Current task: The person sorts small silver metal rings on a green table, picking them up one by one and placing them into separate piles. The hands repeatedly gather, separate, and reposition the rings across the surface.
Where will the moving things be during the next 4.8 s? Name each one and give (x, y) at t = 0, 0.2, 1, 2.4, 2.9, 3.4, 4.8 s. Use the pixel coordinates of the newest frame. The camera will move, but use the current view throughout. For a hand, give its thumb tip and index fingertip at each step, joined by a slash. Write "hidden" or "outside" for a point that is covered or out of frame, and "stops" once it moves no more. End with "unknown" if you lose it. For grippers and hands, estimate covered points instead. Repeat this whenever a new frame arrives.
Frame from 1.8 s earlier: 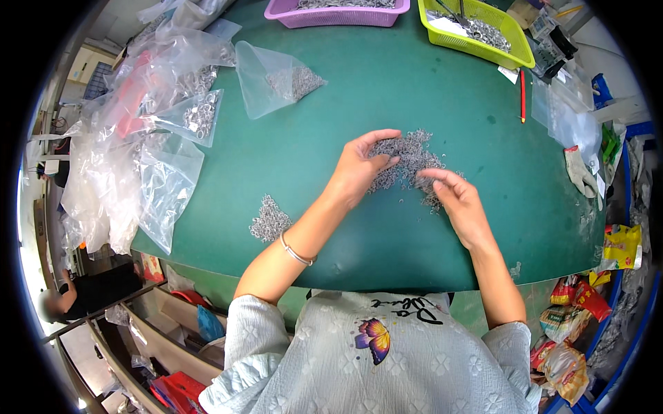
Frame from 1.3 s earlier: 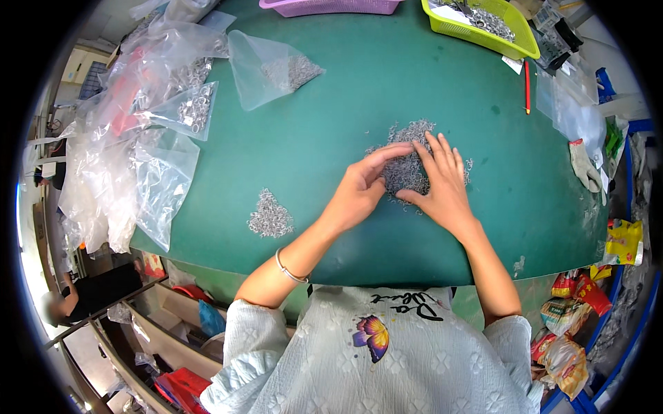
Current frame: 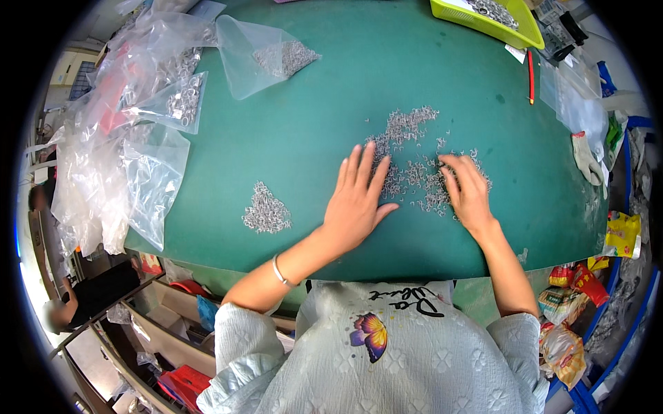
large pile of small silver metal rings: (414, 160) (426, 162) (432, 152) (431, 138) (431, 146) stops
left hand: (393, 206)/(385, 157) (418, 186)/(421, 146) (428, 142)/(431, 113) (424, 197)/(434, 156) (402, 218)/(432, 197) (404, 252)/(426, 236) (408, 233)/(413, 224)
right hand: (444, 174)/(441, 161) (452, 173)/(456, 154) (436, 161)/(442, 131) (439, 181)/(445, 151) (426, 245)/(420, 226) (433, 233)/(432, 218) (440, 230)/(444, 224)

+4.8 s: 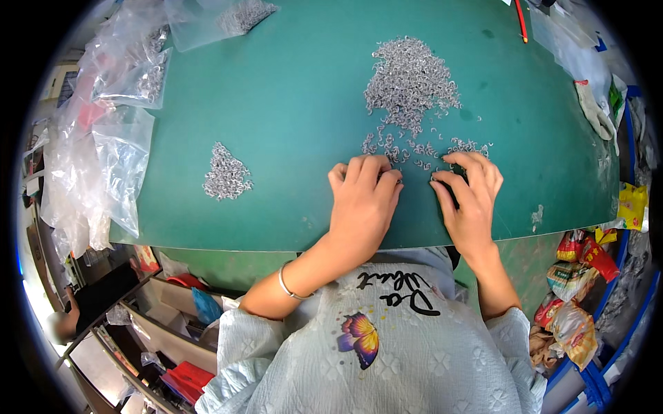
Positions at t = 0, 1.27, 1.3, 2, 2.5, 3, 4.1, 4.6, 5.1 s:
left hand: (396, 188)/(399, 175) (409, 221)/(414, 208) (409, 221)/(414, 208) (373, 193)/(376, 173) (384, 195)/(389, 179) (372, 195)/(379, 178) (379, 197)/(385, 180) (391, 191)/(396, 173) (403, 198)/(408, 189)
right hand: (435, 183)/(439, 175) (445, 213)/(446, 202) (448, 207)/(451, 196) (453, 200)/(460, 188) (437, 206)/(441, 200) (452, 184)/(458, 177) (447, 193)/(450, 187) (443, 191)/(446, 186) (440, 177)/(442, 169)

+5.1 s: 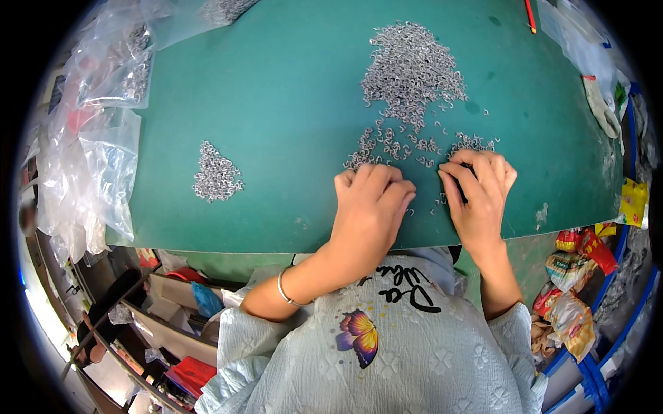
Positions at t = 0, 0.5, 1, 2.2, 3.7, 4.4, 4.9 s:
left hand: (405, 196)/(409, 187) (416, 213)/(422, 198) (409, 183)/(417, 170) (415, 213)/(421, 203) (415, 196)/(419, 184) (416, 180)/(428, 155) (401, 167)/(412, 146)
right hand: (443, 173)/(446, 165) (443, 185)/(447, 178) (439, 191)/(443, 181) (447, 192)/(452, 183) (441, 173)/(446, 162) (452, 167)/(456, 156) (454, 189)/(455, 178)

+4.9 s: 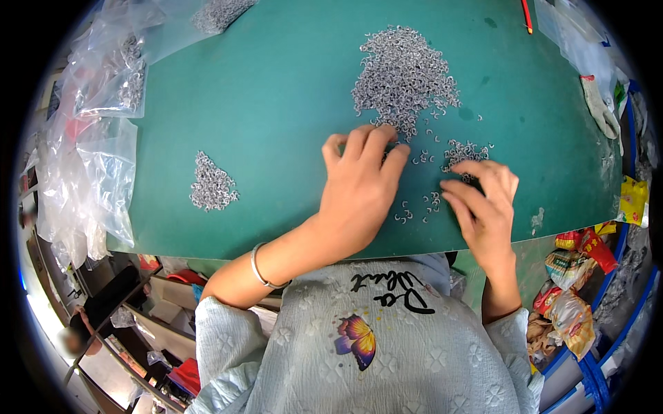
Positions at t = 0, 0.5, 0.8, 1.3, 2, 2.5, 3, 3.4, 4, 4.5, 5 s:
left hand: (394, 174)/(404, 153) (409, 172)/(416, 159) (405, 171)/(414, 160) (380, 178)/(391, 167) (404, 179)/(408, 169) (400, 202)/(407, 189) (411, 194)/(418, 182) (409, 195)/(421, 179) (404, 217)/(430, 187) (421, 240)/(446, 213) (418, 225)/(438, 200)
right hand: (448, 195)/(449, 185) (437, 176)/(443, 166) (440, 179)/(443, 169) (442, 151)/(447, 140) (438, 184)/(439, 178) (431, 189)/(436, 182) (443, 184)/(446, 175) (438, 188)/(442, 180) (445, 199)/(448, 188) (471, 175)/(474, 165) (468, 175)/(475, 163)

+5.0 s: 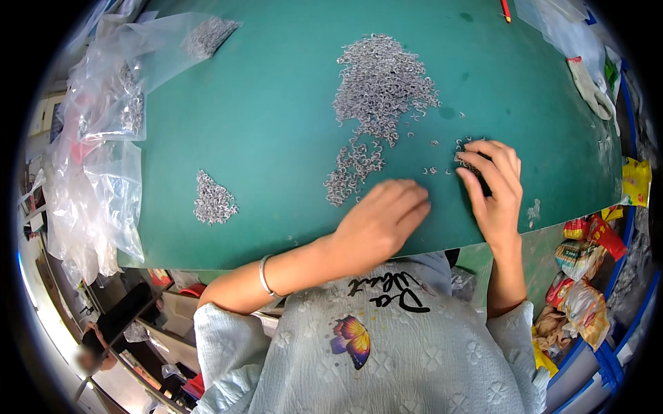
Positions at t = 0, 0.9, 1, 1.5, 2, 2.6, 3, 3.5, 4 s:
left hand: (410, 227)/(427, 202) (410, 191)/(419, 175) (408, 161)/(416, 139) (414, 194)/(427, 184) (412, 184)/(420, 173) (414, 196)/(422, 183) (416, 161)/(427, 151) (414, 180)/(425, 169) (409, 179)/(420, 171)
right hand: (457, 173)/(462, 161) (439, 194)/(444, 179) (435, 184)/(440, 169) (446, 181)/(450, 172) (441, 185)/(447, 173) (446, 201)/(451, 191) (455, 190)/(461, 182) (460, 187)/(466, 176) (453, 190)/(460, 183)

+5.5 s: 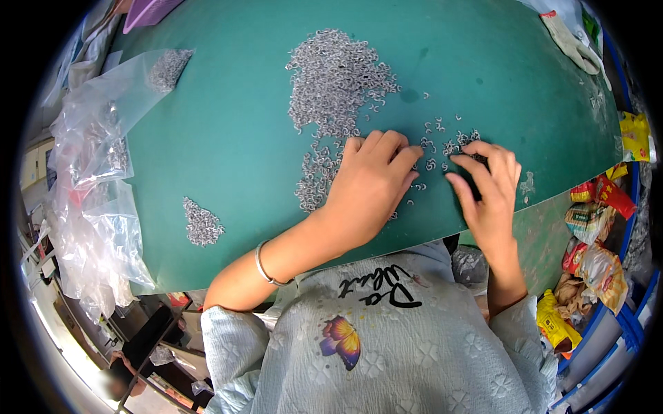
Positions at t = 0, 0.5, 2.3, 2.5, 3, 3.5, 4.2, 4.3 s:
left hand: (405, 171)/(411, 162) (402, 165)/(406, 155) (398, 172)/(405, 162) (400, 178)/(407, 170) (408, 182)/(418, 171) (409, 178)/(414, 169) (416, 159)/(421, 148) (415, 161)/(420, 152)
right hand: (454, 172)/(459, 159) (450, 176)/(455, 168) (450, 186)/(452, 177) (446, 186)/(451, 177) (435, 182)/(442, 170) (439, 188)/(442, 179) (448, 165)/(453, 158) (447, 172)/(453, 165)

